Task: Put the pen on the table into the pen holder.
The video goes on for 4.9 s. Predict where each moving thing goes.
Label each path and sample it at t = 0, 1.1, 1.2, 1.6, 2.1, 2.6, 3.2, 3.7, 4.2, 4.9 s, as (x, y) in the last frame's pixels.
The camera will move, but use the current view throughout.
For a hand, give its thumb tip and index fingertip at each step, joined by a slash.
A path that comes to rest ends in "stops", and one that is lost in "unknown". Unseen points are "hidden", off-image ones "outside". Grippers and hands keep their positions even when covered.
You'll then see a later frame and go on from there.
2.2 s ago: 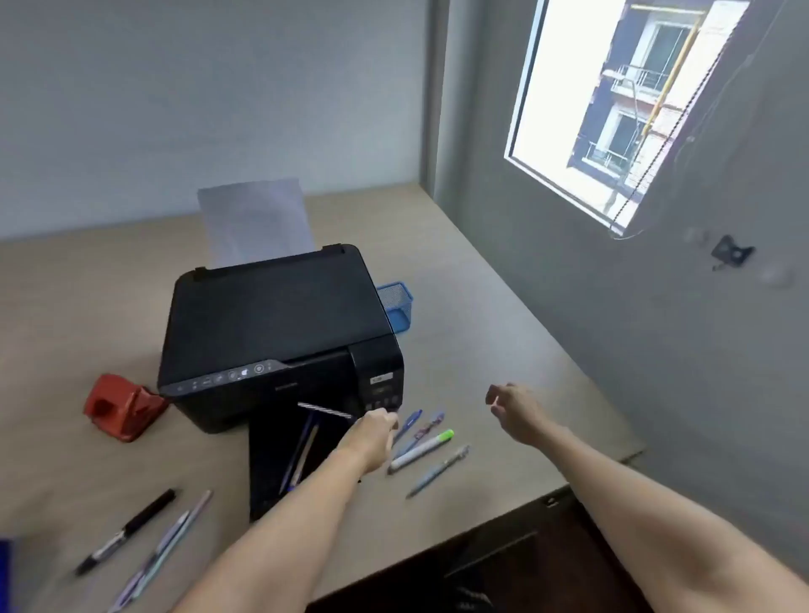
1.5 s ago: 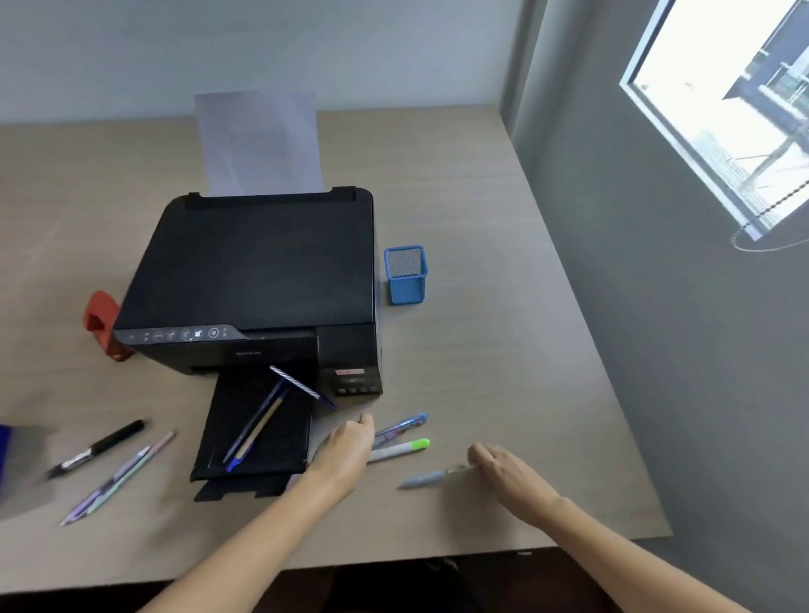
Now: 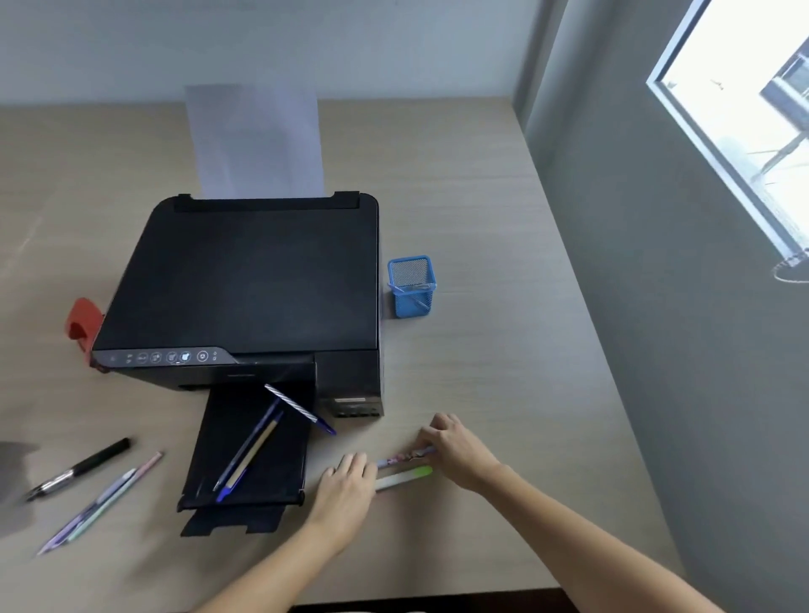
white highlighter with green cap: (401, 478) (401, 280) (401, 280) (401, 280) hidden hidden hidden hidden hidden hidden
pink patterned pen: (404, 458) (418, 282) (418, 282) hidden hidden hidden hidden hidden hidden hidden
white pen with dark blue cap: (300, 408) (300, 408) (300, 408) (300, 408) (302, 400) (336, 398) (428, 267) (413, 280) stops
pair of blue and tan pens: (248, 451) (248, 451) (248, 451) (248, 451) (269, 444) (208, 422) (394, 269) (381, 258) hidden hidden
black marker: (80, 469) (80, 469) (80, 469) (80, 469) (80, 469) (80, 469) (80, 469) (80, 469) (80, 469) outside
bunch of pastel pens: (99, 504) (99, 504) (99, 504) (99, 504) (99, 504) (99, 504) (99, 504) (99, 504) (99, 504) (76, 492)
left hand: (356, 545)/(355, 514) (389, 259)/(394, 242) (316, 294)/(321, 288) (228, 451)/(230, 445) (250, 463)/(243, 433) (191, 431)/(185, 446) (389, 252)/(393, 259) (341, 236)/(349, 215) (32, 426)/(44, 422) outside
right hand: (428, 455)/(425, 446) (458, 284)/(450, 270) (455, 308)/(447, 298) (347, 457)/(350, 450) (318, 430)/(314, 410) (382, 411)/(360, 425) (461, 266)/(450, 269) (418, 219)/(413, 214) (49, 371)/(49, 375) (136, 515)/(142, 509)

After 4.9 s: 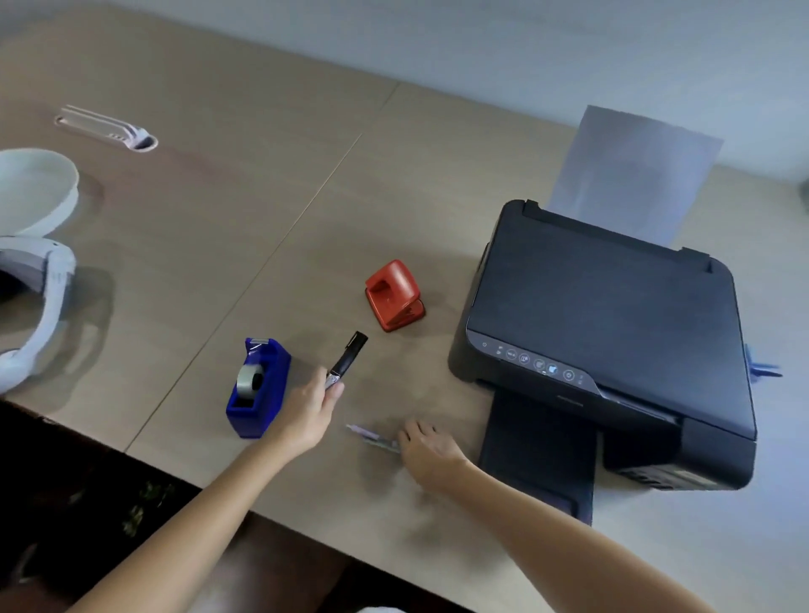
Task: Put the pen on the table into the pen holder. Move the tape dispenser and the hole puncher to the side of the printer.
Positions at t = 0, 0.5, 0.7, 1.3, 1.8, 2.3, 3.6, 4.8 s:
black marker: (343, 363) (590, 256) (786, 295) (785, 347) outside stops
bunch of pastel pens: (379, 440) (685, 316) outside (782, 358) (802, 352) stops
blue mesh pen holder: (755, 367) (755, 367) (755, 367) (755, 367) (722, 365) (742, 359) hidden (754, 358)
blue tape dispenser: (258, 387) (258, 387) (258, 387) hidden hidden hidden (270, 388) outside
red hole puncher: (394, 296) (394, 296) (394, 296) (394, 296) (394, 296) (394, 296) (394, 296) outside
left hand: (339, 382)/(325, 395) (540, 268)/(517, 298) (721, 291)/(711, 294) (750, 337)/(754, 331) (785, 321)/(742, 345) (802, 308)/(749, 319) (280, 387)/(264, 389) outside
right hand: (418, 483)/(422, 479) (695, 362)/(698, 385) outside outside/(802, 372) (720, 382)/(719, 371) (748, 376)/(738, 367) (401, 294)/(412, 291) outside

